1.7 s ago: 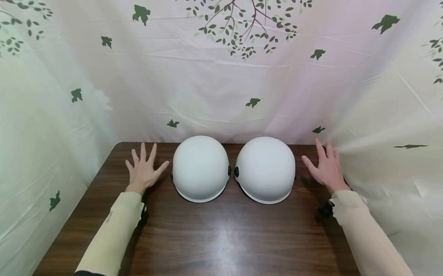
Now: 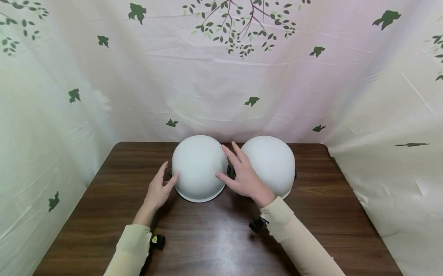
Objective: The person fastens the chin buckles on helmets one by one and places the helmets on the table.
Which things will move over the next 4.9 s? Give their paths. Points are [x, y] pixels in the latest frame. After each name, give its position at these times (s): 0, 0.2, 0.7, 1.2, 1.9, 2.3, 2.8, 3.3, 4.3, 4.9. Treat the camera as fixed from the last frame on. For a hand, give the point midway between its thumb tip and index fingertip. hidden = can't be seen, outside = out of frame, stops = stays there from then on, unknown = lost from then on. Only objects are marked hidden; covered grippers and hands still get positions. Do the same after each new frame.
left hand: [174, 168] [173, 168] [175, 169] [179, 170] [178, 167] [178, 164] [181, 162] [181, 161] stops
right hand: [223, 160] [218, 160] [214, 162] [211, 166] [211, 166] [213, 165] [217, 163] stops

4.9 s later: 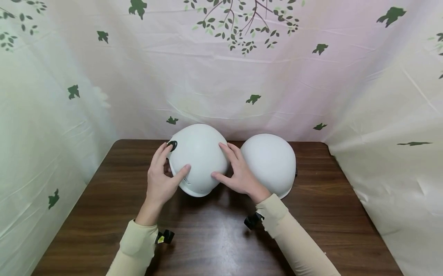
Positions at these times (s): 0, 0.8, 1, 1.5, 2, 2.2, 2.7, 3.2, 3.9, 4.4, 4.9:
left hand: [182, 156] [181, 153] [182, 153] [184, 154] [194, 156] [196, 157] [196, 159] [189, 158] [172, 158] [168, 164] [171, 166]
right hand: [219, 159] [220, 162] [221, 162] [218, 161] [218, 162] [219, 162] [218, 161] [224, 159] [227, 157] stops

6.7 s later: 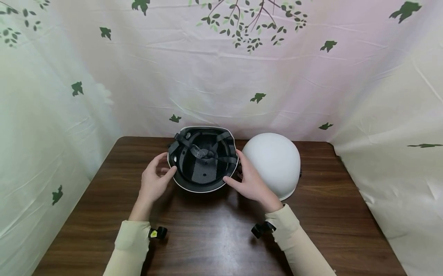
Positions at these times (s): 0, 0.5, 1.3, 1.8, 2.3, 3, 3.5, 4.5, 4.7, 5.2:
right hand: [232, 163] [234, 163] [226, 145] [207, 134] [201, 130] [197, 131] [189, 142] [192, 146] [196, 146] [207, 145]

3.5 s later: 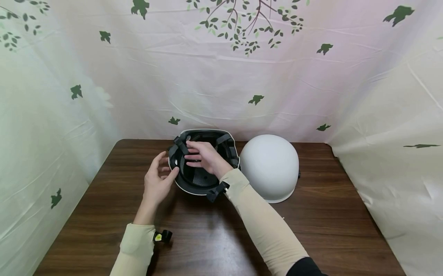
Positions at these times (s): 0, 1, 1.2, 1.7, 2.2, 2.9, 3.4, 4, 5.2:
left hand: [172, 160] [173, 160] [173, 160] [173, 160] [173, 155] [176, 145] [179, 143] [177, 144] [186, 142]
right hand: [188, 143] [191, 148] [195, 148] [206, 147] [216, 147] [222, 149] [224, 149] [223, 148] [220, 149]

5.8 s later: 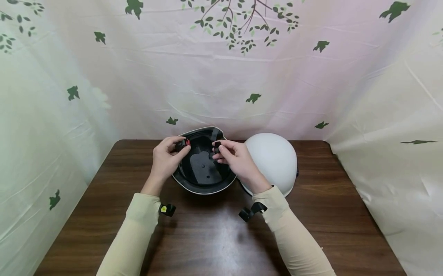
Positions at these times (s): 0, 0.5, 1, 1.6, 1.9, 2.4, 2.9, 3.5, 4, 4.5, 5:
left hand: [189, 143] [192, 144] [193, 147] [195, 152] [194, 152] [194, 152] [194, 152] [196, 150] stops
right hand: [218, 145] [215, 146] [214, 149] [212, 156] [211, 155] [211, 151] stops

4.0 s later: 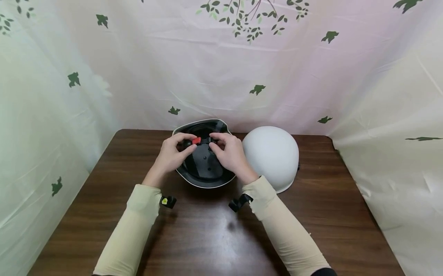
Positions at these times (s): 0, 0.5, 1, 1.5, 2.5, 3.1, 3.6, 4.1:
right hand: [212, 139] [212, 141] [212, 141] [210, 141] [207, 142] [205, 142] [204, 144] [205, 146]

